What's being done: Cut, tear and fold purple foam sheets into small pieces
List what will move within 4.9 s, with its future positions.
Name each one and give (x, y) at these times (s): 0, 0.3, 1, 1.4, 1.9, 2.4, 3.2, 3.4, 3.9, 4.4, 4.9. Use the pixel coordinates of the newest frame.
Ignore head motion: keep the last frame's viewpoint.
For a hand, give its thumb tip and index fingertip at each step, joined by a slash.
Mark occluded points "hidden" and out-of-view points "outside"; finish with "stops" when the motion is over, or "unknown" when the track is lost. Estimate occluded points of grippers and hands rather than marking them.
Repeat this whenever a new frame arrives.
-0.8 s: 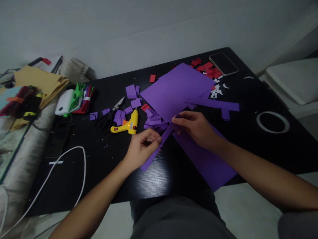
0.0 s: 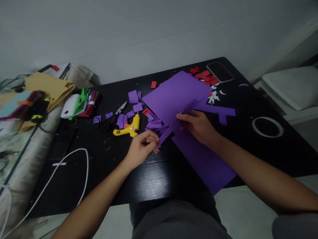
folded purple strip: (177, 122) (174, 129) (169, 129) (164, 142) (165, 145) (169, 135) (165, 134) (165, 135) (162, 144) (163, 147) (164, 149)
left hand: (161, 139)/(158, 142) (163, 142)/(161, 139) (163, 140)/(162, 136) (167, 143)/(158, 143) (165, 144)/(162, 140) (166, 147)/(166, 151) (161, 138)/(159, 142) (162, 140)/(159, 143) (161, 139)/(160, 138) (161, 141)/(162, 131) (161, 141)/(161, 136)
right hand: (177, 115)/(178, 115) (172, 122)/(174, 122) (164, 133)/(164, 129) (163, 136)/(166, 134) (163, 138)/(164, 132) (168, 131)/(166, 126) (172, 125)/(168, 129) (167, 130)/(167, 127) (164, 138)/(164, 132) (163, 139)/(163, 137) (163, 140)/(165, 136)

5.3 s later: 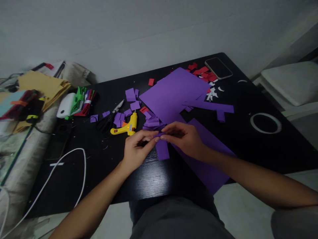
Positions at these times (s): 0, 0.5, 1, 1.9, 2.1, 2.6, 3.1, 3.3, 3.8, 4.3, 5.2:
folded purple strip: (162, 147) (164, 148) (164, 147) (166, 149) (165, 150) (162, 145) (158, 141) (152, 136) stops
left hand: (159, 139)/(158, 134) (158, 139)/(158, 136) (157, 138)/(156, 136) (157, 137)/(157, 135) (158, 139)/(158, 137) (154, 136)/(155, 138) (152, 131)/(151, 135) (141, 126)/(141, 130) (140, 126)/(139, 129) (142, 127)/(141, 130) (141, 127)/(140, 133)
right hand: (161, 137)/(162, 132) (160, 139)/(163, 134) (161, 137)/(162, 131) (161, 138)/(163, 131) (160, 141)/(161, 133) (157, 142)/(160, 142) (158, 142)/(162, 136) (158, 144)/(165, 138) (160, 136)/(166, 134) (160, 137)/(162, 133) (162, 136)/(161, 132)

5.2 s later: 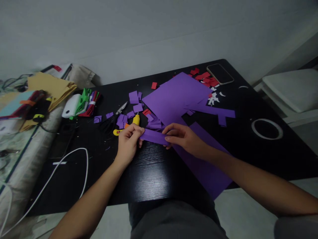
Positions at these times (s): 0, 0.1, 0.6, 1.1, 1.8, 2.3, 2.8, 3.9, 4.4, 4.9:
folded purple strip: (155, 137) (155, 137) (157, 133) (156, 133) (157, 133) (157, 134) (157, 139) (157, 137) (154, 150) (156, 160)
left hand: (144, 129)/(142, 135) (144, 128)/(142, 135) (149, 138)/(152, 127) (149, 130)/(147, 132) (150, 129)/(147, 129) (148, 129)/(146, 131) (151, 135)/(151, 137) (153, 134)/(153, 136) (156, 139)/(156, 139) (161, 144)/(160, 146)
right hand: (163, 139)/(163, 134) (165, 139)/(164, 137) (170, 136)/(167, 135) (164, 134)/(165, 131) (165, 133)/(165, 133) (164, 132)/(164, 134) (164, 136)/(166, 138) (164, 133)/(166, 135) (161, 142)/(163, 143) (162, 147)/(164, 147)

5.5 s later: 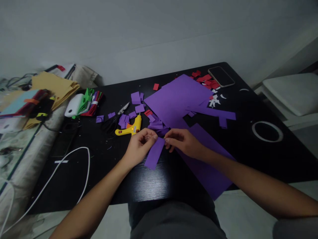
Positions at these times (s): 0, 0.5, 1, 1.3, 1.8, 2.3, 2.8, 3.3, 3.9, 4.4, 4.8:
folded purple strip: (155, 153) (164, 160) (163, 159) (162, 154) (163, 155) (164, 143) (163, 140) (162, 137) (163, 141) (160, 137) (161, 141)
left hand: (158, 135)/(156, 139) (162, 144)/(160, 147) (155, 145)/(155, 145) (154, 142)/(153, 141) (155, 141)/(154, 141) (159, 142)/(157, 137) (160, 139)/(157, 138) (162, 142)/(161, 136) (160, 141)/(161, 138) (153, 133)/(151, 134) (155, 134)/(154, 141)
right hand: (165, 141)/(165, 141) (166, 145)/(166, 146) (165, 143)/(166, 144) (167, 141)/(163, 137) (165, 142)/(161, 139) (165, 138)/(165, 138) (165, 138)/(166, 137) (165, 141)/(164, 136) (165, 142)/(164, 136) (165, 140)/(164, 134) (164, 141)/(160, 138)

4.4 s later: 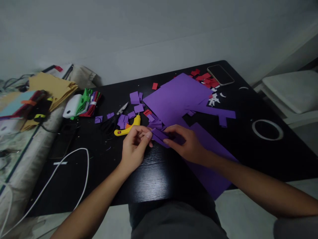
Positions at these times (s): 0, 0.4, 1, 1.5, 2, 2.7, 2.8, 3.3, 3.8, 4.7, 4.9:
folded purple strip: (160, 137) (161, 141) (157, 138) (155, 138) (156, 136) (156, 135) (161, 142) (171, 151) stops
left hand: (152, 133)/(150, 134) (155, 134)/(153, 141) (148, 127)/(147, 139) (146, 127)/(146, 135) (146, 127)/(145, 132) (146, 127)/(145, 132) (151, 132)/(149, 136) (161, 140)/(158, 143) (161, 142)/(158, 145) (162, 143)/(161, 142) (162, 144)/(161, 143)
right hand: (165, 140)/(163, 134) (163, 141)/(159, 138) (161, 141)/(162, 144) (162, 141)/(162, 145) (162, 139)/(162, 143) (162, 140)/(163, 144) (161, 144)/(163, 146) (161, 144)/(167, 148) (159, 146)/(165, 151) (162, 144)/(160, 145) (162, 143)/(160, 145)

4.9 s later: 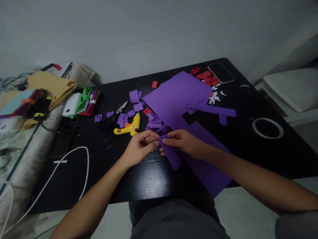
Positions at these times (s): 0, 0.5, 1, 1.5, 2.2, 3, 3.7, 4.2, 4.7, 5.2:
folded purple strip: (170, 152) (169, 152) (169, 152) (167, 152) (165, 155) (165, 154) (164, 150) (161, 148) (157, 144) (160, 145)
left hand: (162, 142)/(161, 141) (160, 143)/(161, 144) (160, 143)/(160, 142) (158, 141)/(160, 137) (159, 139)/(162, 141) (161, 139)/(159, 143) (160, 134)/(158, 140) (157, 133)/(154, 139) (157, 133)/(153, 136) (160, 134)/(154, 138)
right hand: (162, 142)/(159, 143) (160, 144)/(162, 147) (160, 144)/(163, 147) (161, 138)/(159, 146) (161, 139)/(156, 148) (159, 146)/(160, 154) (159, 145)/(158, 149) (158, 150)/(162, 152) (158, 149)/(162, 151) (160, 141)/(161, 143)

